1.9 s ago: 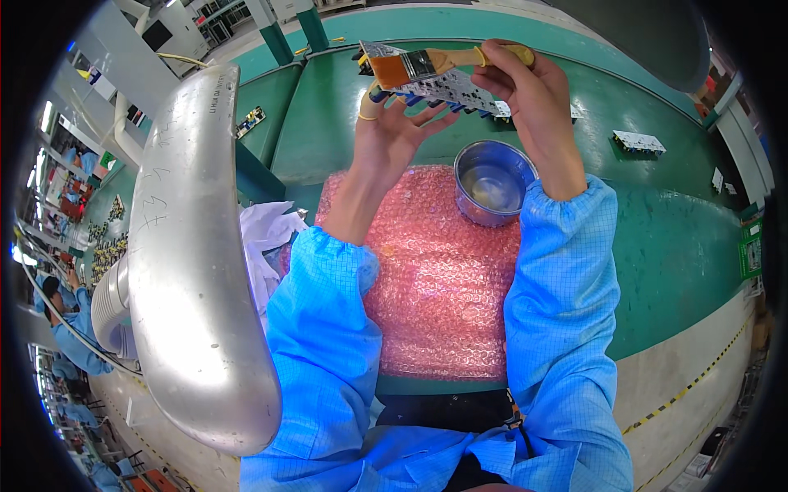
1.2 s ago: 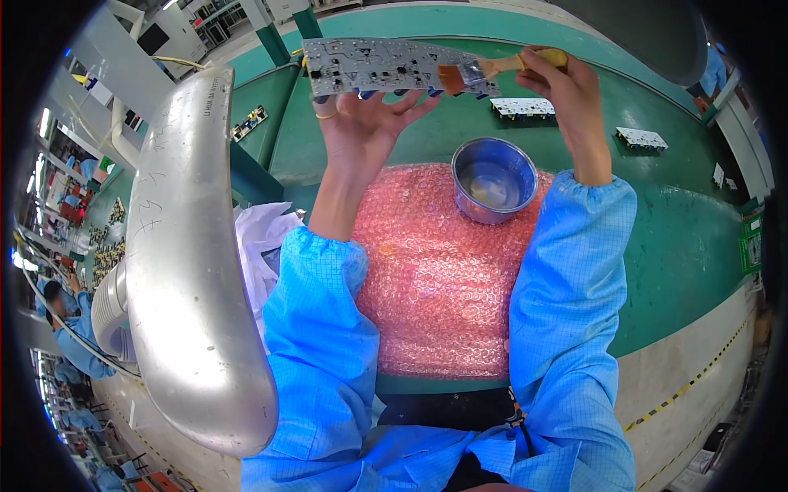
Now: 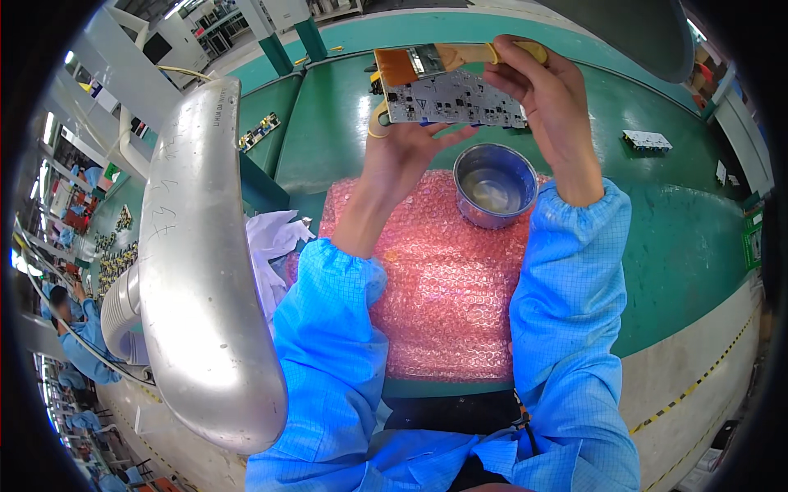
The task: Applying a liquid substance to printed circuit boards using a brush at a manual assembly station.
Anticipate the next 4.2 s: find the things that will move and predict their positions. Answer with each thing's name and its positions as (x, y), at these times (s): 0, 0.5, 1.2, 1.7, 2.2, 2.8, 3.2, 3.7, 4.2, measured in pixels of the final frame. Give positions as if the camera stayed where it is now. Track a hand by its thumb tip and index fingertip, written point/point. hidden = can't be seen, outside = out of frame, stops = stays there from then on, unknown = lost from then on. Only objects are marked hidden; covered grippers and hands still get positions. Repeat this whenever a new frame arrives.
yellow-handled brush: (458, 55) (526, 59) (527, 83) (506, 63) (501, 83) (478, 60) (474, 54) (468, 75) (466, 84)
long white circuit board: (451, 97) (415, 79) (393, 71) (411, 74) (399, 73) (429, 81) (431, 86) (441, 93) (426, 89)
left hand: (385, 85)/(438, 72) (336, 84)/(390, 55) (314, 84)/(366, 67) (323, 83)/(376, 68) (331, 83)/(377, 70) (355, 82)/(402, 75) (367, 86)/(405, 78) (386, 86)/(418, 79) (372, 87)/(405, 81)
right hand: (507, 45)/(496, 35) (561, 52)/(556, 47) (540, 86)/(532, 72) (519, 76)/(512, 59) (510, 86)/(503, 68) (490, 77)/(486, 59) (489, 73)/(484, 53) (489, 84)/(481, 63) (484, 90)/(475, 66)

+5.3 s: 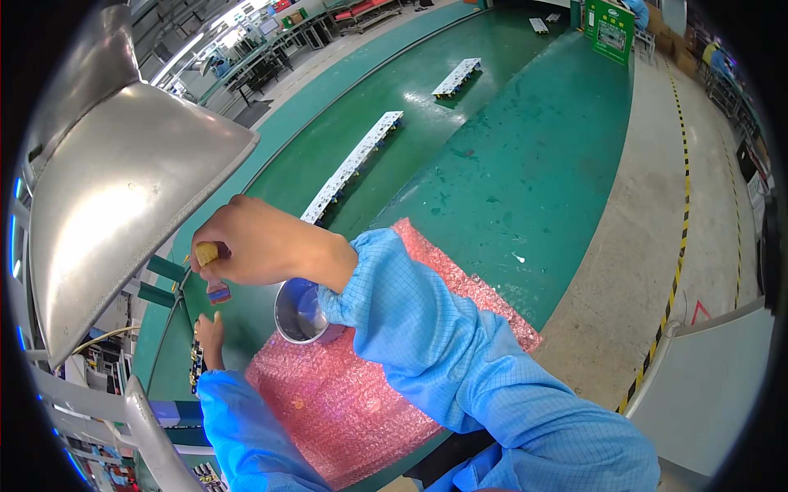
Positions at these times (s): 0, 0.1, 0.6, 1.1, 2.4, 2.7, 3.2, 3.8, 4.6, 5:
yellow-handled brush: (213, 273) (216, 270) (223, 264) (222, 264) (223, 289) (224, 295) (258, 287) (280, 292) (284, 240) (276, 254)
long white circuit board: (197, 359) (198, 352) (201, 348) (204, 344) (235, 342) (235, 344) (202, 317) (200, 329) stops
left hand: (219, 312)/(206, 311) (213, 328)/(198, 330) (215, 327)/(199, 329) (213, 335)/(202, 338) (256, 333)/(240, 329) (256, 335)/(240, 327) (186, 331)/(192, 315) (186, 324)/(200, 310) unknown
right hand: (217, 273)/(210, 267) (218, 269)/(211, 262) (222, 261)/(217, 255) (222, 261)/(217, 254) (222, 286)/(216, 276) (223, 294)/(219, 284) (253, 283)/(251, 274) (275, 290)/(275, 283) (274, 229)/(276, 221) (260, 249)/(264, 239)

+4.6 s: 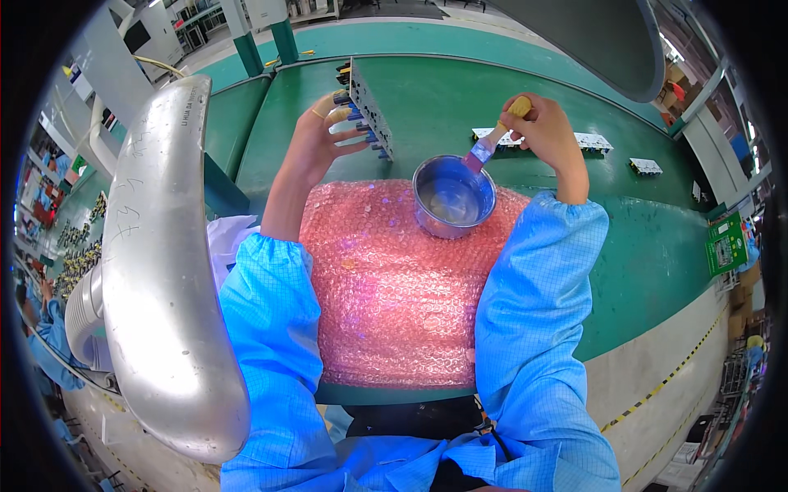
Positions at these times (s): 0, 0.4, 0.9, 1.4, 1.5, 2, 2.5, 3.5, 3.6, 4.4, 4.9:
yellow-handled brush: (497, 133) (493, 136) (505, 137) (461, 67) (440, 63) (408, 86) (475, 83) (497, 86) (463, 66) (478, 90) (490, 92)
long white circuit board: (368, 111) (374, 111) (378, 112) (381, 99) (390, 98) (390, 98) (374, 89) (367, 92) (384, 98) (376, 97) (374, 97)
right hand: (504, 119)/(507, 115) (490, 118)/(492, 115) (515, 116)/(512, 114) (505, 62)/(494, 53) (490, 59)/(479, 50) (450, 67)/(440, 64) (501, 72)/(496, 69) (521, 81)/(518, 78) (504, 66)/(496, 59) (501, 78)/(498, 78) (509, 81)/(507, 79)

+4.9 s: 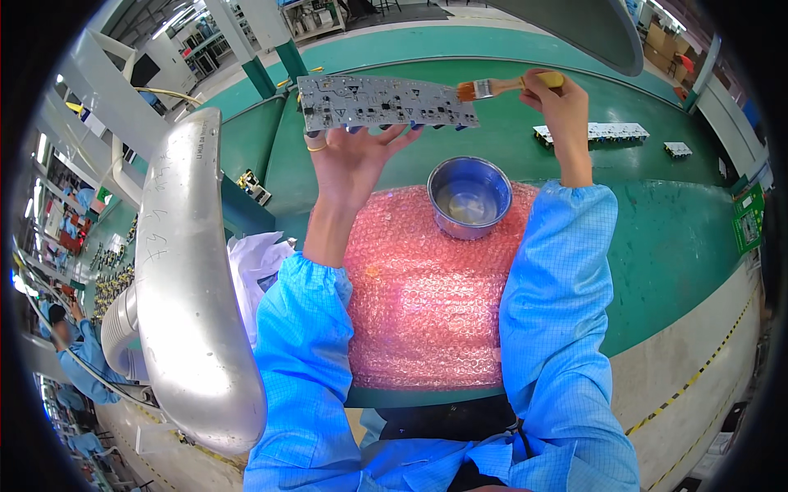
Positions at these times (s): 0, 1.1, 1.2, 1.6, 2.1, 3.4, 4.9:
yellow-handled brush: (507, 85) (458, 93) (468, 98) (458, 95) (435, 82) (404, 104) (447, 107)
long white circuit board: (387, 103) (375, 100) (370, 100) (375, 107) (394, 110) (388, 115) (442, 149)
long white circuit board: (252, 187) (252, 187) (252, 187) (252, 187) (252, 187) (252, 187) (281, 178)
left hand: (313, 109)/(357, 85) (314, 110)/(353, 93) (313, 109)/(351, 95) (321, 112)/(360, 99) (336, 111)/(374, 99) (349, 114)/(378, 102) (313, 183)/(287, 179)
right hand: (525, 71)/(523, 69) (470, 98)/(464, 88) (475, 97)/(468, 86) (465, 97)/(458, 85) (448, 92)/(443, 75) (425, 112)/(416, 93) (465, 97)/(457, 82)

